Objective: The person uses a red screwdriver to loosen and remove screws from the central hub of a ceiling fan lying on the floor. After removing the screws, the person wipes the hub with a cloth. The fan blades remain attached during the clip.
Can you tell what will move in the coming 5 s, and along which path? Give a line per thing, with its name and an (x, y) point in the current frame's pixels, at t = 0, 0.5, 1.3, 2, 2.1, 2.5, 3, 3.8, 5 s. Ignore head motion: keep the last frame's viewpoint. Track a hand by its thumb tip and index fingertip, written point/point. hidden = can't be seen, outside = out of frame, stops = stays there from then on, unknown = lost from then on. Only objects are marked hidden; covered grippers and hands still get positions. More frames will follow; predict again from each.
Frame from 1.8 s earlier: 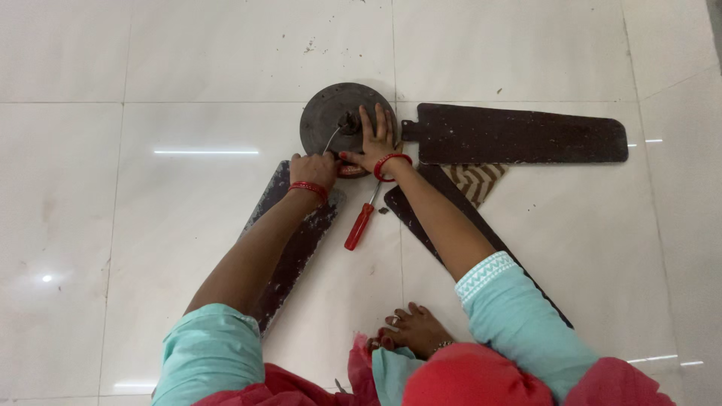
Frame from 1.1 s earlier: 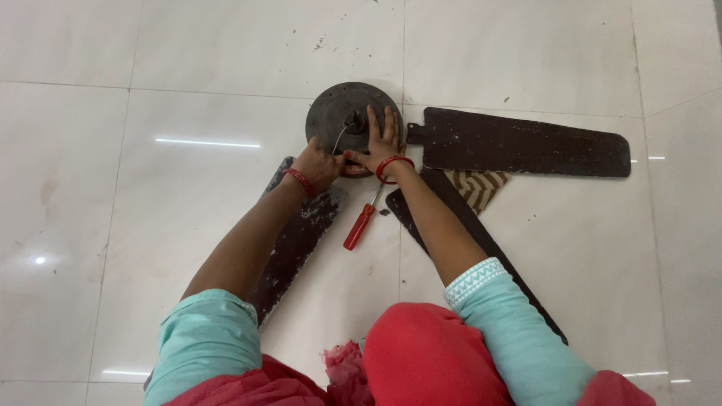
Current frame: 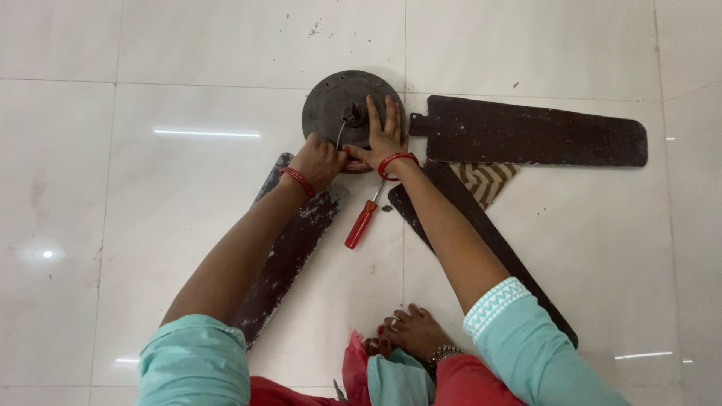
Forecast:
red-handled screwdriver: (367, 212) (367, 212) (367, 212) (367, 212) (367, 212) (367, 212) (364, 216) (407, 150) (354, 128)
left hand: (335, 167)/(328, 160) (343, 175)/(325, 163) (331, 166)/(319, 168) (343, 181)/(337, 172) (356, 196)/(346, 186) (342, 170)/(334, 154) (337, 183)/(311, 124) (331, 185)/(312, 126) (330, 186)/(312, 127)
right hand: (345, 152)/(370, 97) (342, 152)/(370, 97) (344, 153)/(370, 97) (344, 154)/(370, 96) (344, 155)/(370, 97) (344, 153)/(370, 95) (363, 200)/(353, 203) (394, 166)/(422, 139) (347, 135)/(372, 103)

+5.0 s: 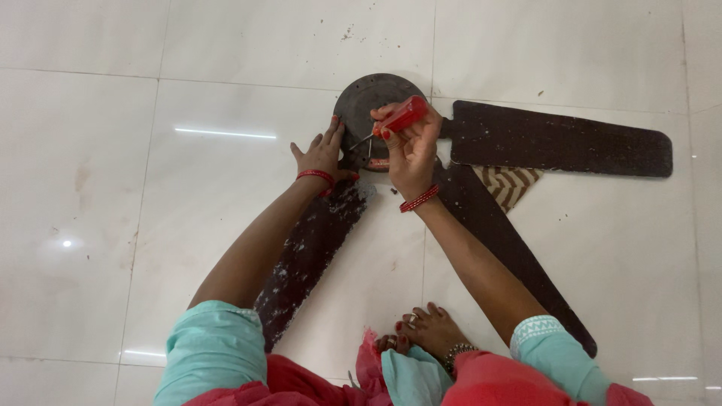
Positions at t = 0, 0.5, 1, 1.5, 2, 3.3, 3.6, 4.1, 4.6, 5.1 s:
red-handled screwdriver: (390, 124) (391, 123) (371, 116) (374, 115) (371, 121) (380, 124) (393, 126) stops
right hand: (384, 130)/(409, 101) (385, 129)/(408, 101) (368, 121)/(381, 90) (358, 114)/(378, 80) (366, 125)/(365, 104) (383, 122)/(387, 110) (398, 113)/(410, 107) (395, 118)/(407, 107) (395, 117)/(406, 109) (395, 120)/(412, 112)

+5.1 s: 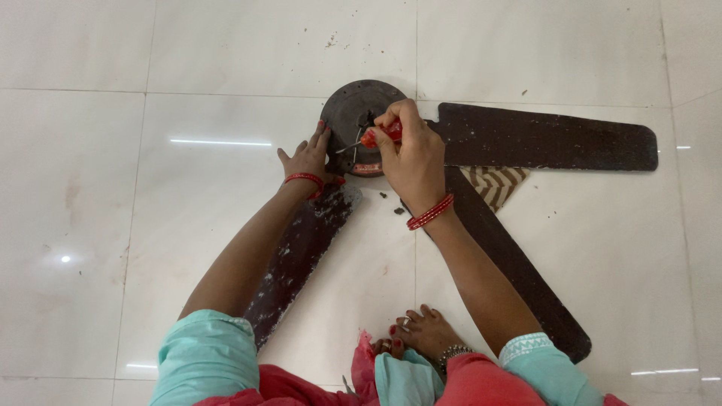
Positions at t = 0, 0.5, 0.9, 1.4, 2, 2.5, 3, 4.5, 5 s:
red-handled screwdriver: (371, 138) (378, 141) (393, 138) (367, 145) (347, 133) (350, 124) (315, 132) (338, 113) (341, 114)
left hand: (344, 188)/(328, 130) (344, 188)/(329, 131) (343, 187)/(329, 130) (343, 187)/(329, 130) (343, 187)/(329, 130) (342, 187)/(328, 130) (340, 185)/(328, 151) (341, 186)/(328, 127) (341, 185)/(329, 129)
right hand: (373, 126)/(389, 118) (381, 131)/(396, 125) (402, 124)/(416, 120) (366, 143)/(375, 130) (338, 115)/(349, 96) (364, 100)/(355, 102) (310, 133)/(308, 132) (328, 112)/(315, 101) (315, 110)/(313, 111)

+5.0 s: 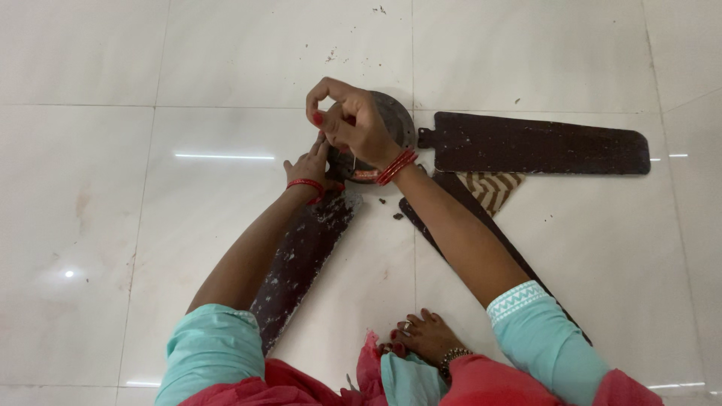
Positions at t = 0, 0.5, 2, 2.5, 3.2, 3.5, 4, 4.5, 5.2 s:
red-handled screwdriver: (342, 122) (318, 140) (358, 127) (360, 126) (346, 134) (329, 128) hidden hidden (329, 135)
left hand: (342, 192)/(330, 138) (347, 177)/(329, 139) (341, 193)/(328, 139) (342, 193)/(329, 139) (342, 194)/(328, 139) (337, 191)/(328, 136) (342, 191)/(329, 153) (342, 192)/(329, 154) (341, 195)/(329, 138)
right hand: (318, 118)/(316, 119) (293, 152)/(301, 130) (335, 123)/(348, 79) (336, 97)/(350, 101) (347, 91)/(332, 101) (301, 84)/(310, 108) (286, 126)/(335, 131) (323, 147)/(325, 126) (333, 138)/(318, 132)

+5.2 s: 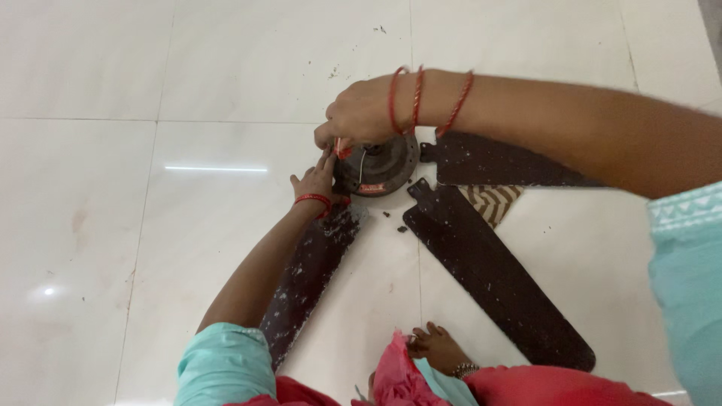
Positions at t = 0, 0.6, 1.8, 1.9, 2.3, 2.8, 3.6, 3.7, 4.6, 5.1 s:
red-handled screwdriver: (343, 147) (354, 131) hidden hidden hidden (363, 146) (358, 143) (353, 145) (356, 137) (356, 139)
left hand: (346, 205)/(334, 149) (348, 203)/(334, 150) (347, 200)/(333, 165) (348, 201)/(332, 166) (348, 203)/(333, 161) (346, 202)/(334, 150) stops
right hand: (347, 149)/(332, 143) (363, 105)/(353, 106) (322, 148)/(322, 138) (319, 160)/(332, 142) (362, 144)/(338, 151) (368, 147)/(363, 122) (373, 137)/(377, 111) (372, 135)/(362, 115) (363, 135)/(365, 120) (352, 127)/(377, 117)

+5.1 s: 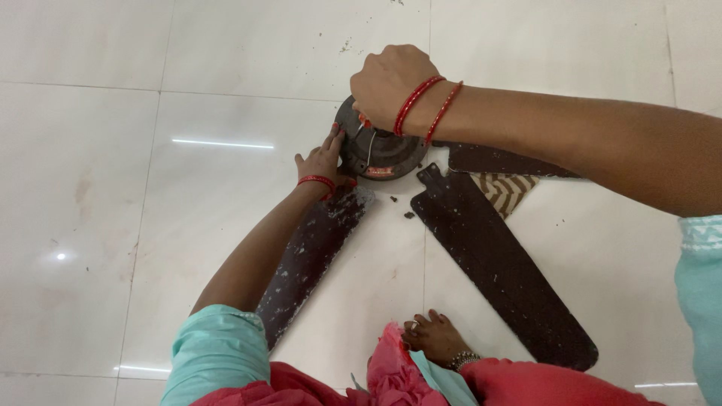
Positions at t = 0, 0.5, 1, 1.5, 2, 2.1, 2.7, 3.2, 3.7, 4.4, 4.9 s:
red-handled screwdriver: (364, 122) (364, 127) (367, 129) (370, 131) (366, 128) (363, 128) (364, 129) (363, 131) (356, 134) (353, 130) (355, 125)
right hand: (361, 108)/(388, 98) (359, 115)/(386, 104) (364, 115)/(392, 109) (366, 115)/(398, 111) (362, 115)/(393, 108) (357, 118)/(388, 109) (357, 123)/(394, 112) (362, 128)/(389, 115) (363, 114)/(374, 109) (363, 123)/(373, 115) (356, 115)/(373, 108)

